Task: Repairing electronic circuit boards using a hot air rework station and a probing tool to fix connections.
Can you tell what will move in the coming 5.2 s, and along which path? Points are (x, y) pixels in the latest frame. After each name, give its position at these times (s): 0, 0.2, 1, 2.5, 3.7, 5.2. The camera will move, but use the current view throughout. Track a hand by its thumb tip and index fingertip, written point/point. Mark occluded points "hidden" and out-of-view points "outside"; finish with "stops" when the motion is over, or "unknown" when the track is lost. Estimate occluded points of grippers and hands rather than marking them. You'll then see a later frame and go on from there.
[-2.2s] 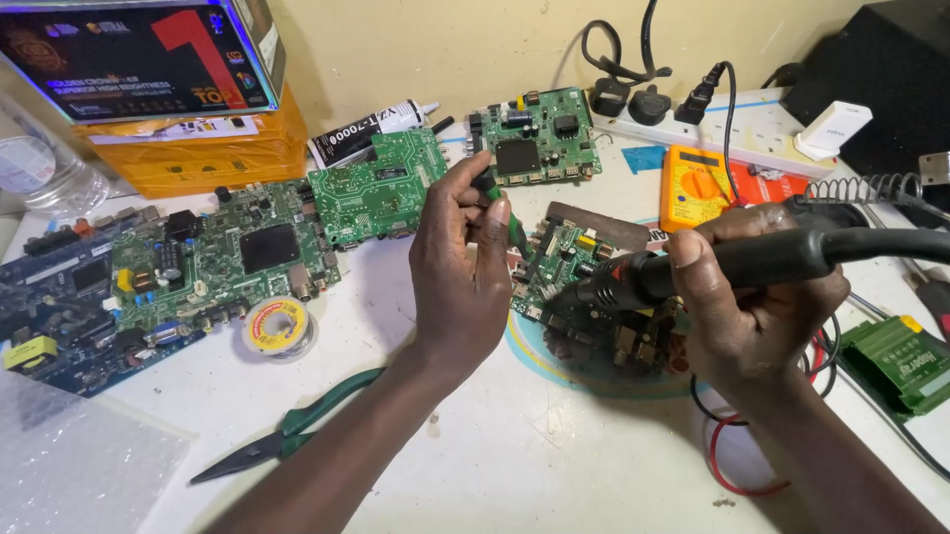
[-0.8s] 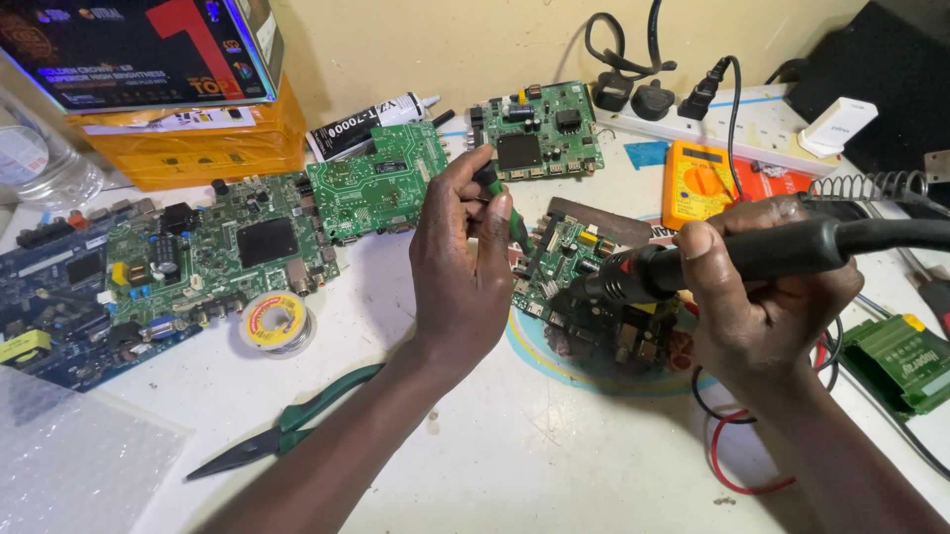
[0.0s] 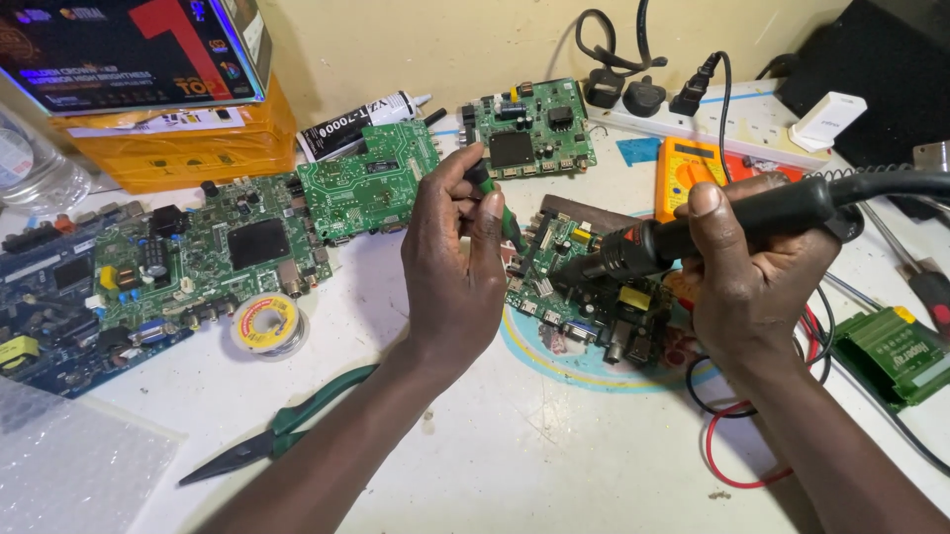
black hot air rework gun: (678, 239) (679, 238) (670, 277) (624, 288) (674, 267) (685, 257)
green-handled probing tool: (503, 214) (503, 214) (502, 216) (481, 210) (490, 212) (500, 214)
left hand: (488, 201)/(479, 152) (488, 201)/(479, 152) (487, 198)/(475, 149) (463, 191)/(453, 147) (473, 197)/(462, 148) (486, 196)/(471, 153)
right hand: (706, 186)/(705, 214) (706, 188)/(701, 214) (701, 236)/(707, 259) (646, 253)/(655, 269) (704, 222)/(723, 243) (713, 205)/(710, 233)

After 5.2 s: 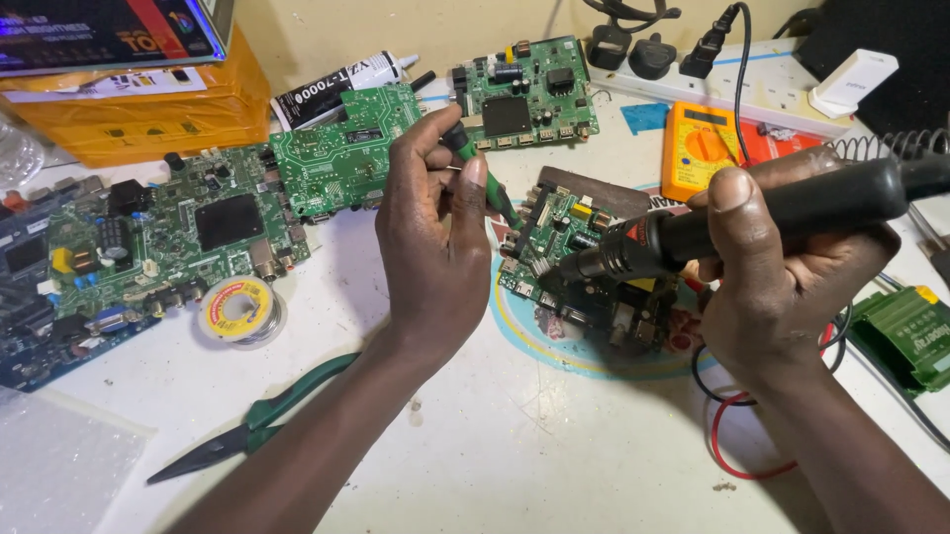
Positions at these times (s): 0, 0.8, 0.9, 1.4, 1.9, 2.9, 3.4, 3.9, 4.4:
right hand: (734, 175)/(727, 206) (743, 175)/(727, 207) (740, 178)/(727, 210) (727, 182)/(726, 213) (719, 183)/(719, 214) stops

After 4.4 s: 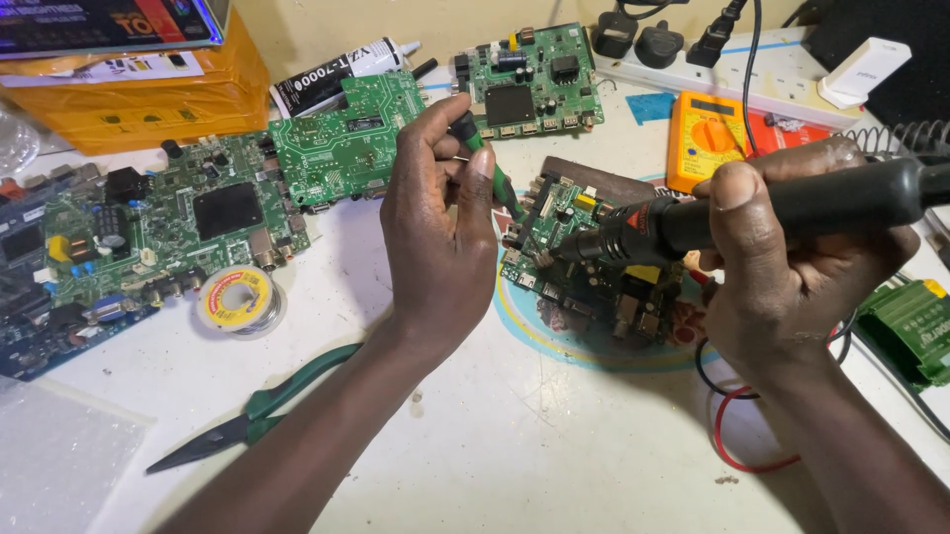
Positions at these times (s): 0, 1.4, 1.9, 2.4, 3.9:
black hot air rework gun: (698, 224) (677, 247) (673, 248) (685, 244) (686, 242)
right hand: (735, 172)/(725, 203) (717, 199)/(731, 225) (706, 202)/(713, 235) (725, 192)/(725, 223) (724, 190)/(731, 225)

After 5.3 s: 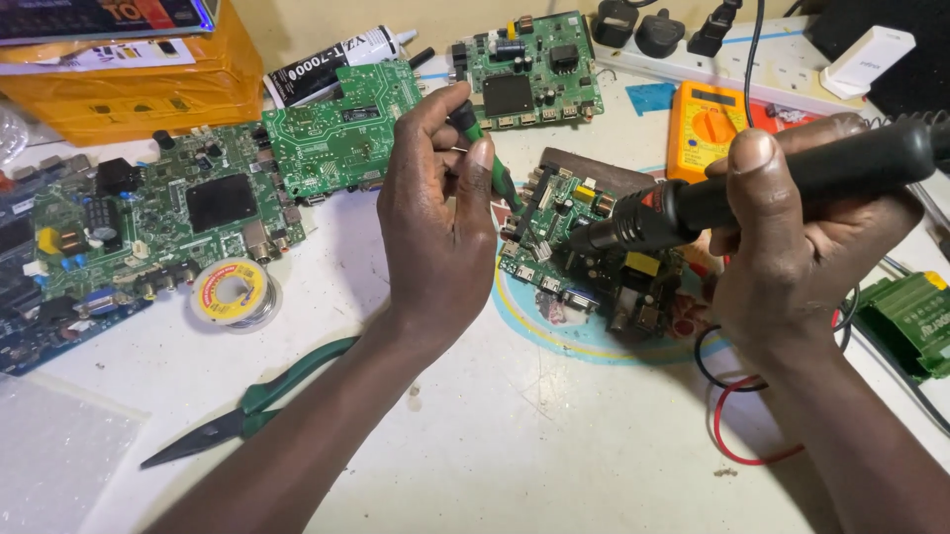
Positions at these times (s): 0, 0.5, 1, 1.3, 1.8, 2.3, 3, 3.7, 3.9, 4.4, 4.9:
right hand: (756, 137)/(756, 171) (750, 131)/(755, 171) (743, 133)/(728, 170) (747, 131)/(745, 177) (750, 132)/(740, 175) (748, 134)/(747, 177) (746, 133)/(749, 176) (748, 135)/(749, 169) (750, 139)/(739, 180) (738, 146)/(737, 195) (745, 144)/(745, 185)

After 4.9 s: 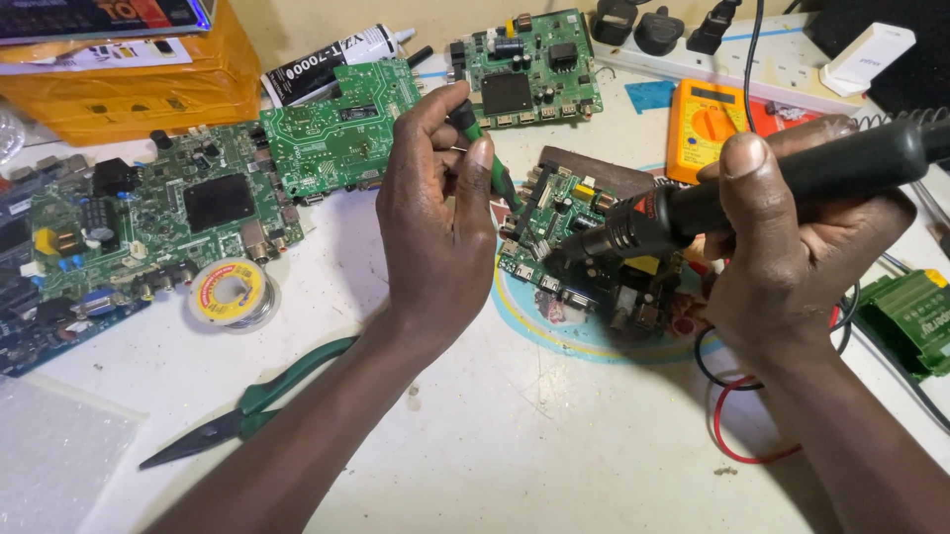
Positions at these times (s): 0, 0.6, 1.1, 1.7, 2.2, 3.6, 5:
black hot air rework gun: (707, 206) (703, 194) (698, 194) (696, 201) (688, 222) (682, 237) (681, 232)
right hand: (744, 143)/(744, 184) (742, 132)/(748, 175) (735, 137)/(736, 179) (736, 143)/(722, 175) (725, 166)/(739, 197) (721, 184)/(722, 223) (725, 187)/(729, 215)

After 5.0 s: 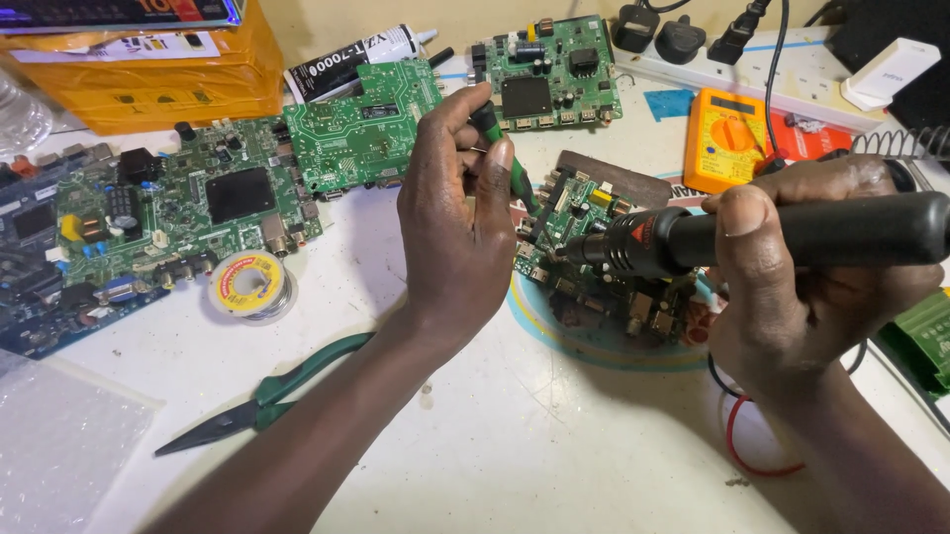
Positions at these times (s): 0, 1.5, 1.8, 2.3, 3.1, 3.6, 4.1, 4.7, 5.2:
black hot air rework gun: (705, 240) (692, 238) (690, 237) (693, 242) (720, 231) (719, 227) (730, 210) (733, 203) (730, 201)
right hand: (752, 197)/(754, 225) (738, 194)/(741, 214) (730, 195)/(741, 213) (736, 198)/(742, 226) (769, 173)/(766, 214) (764, 167)/(762, 198) (773, 150)/(779, 193) (776, 138)/(762, 182) (770, 138)/(769, 177)

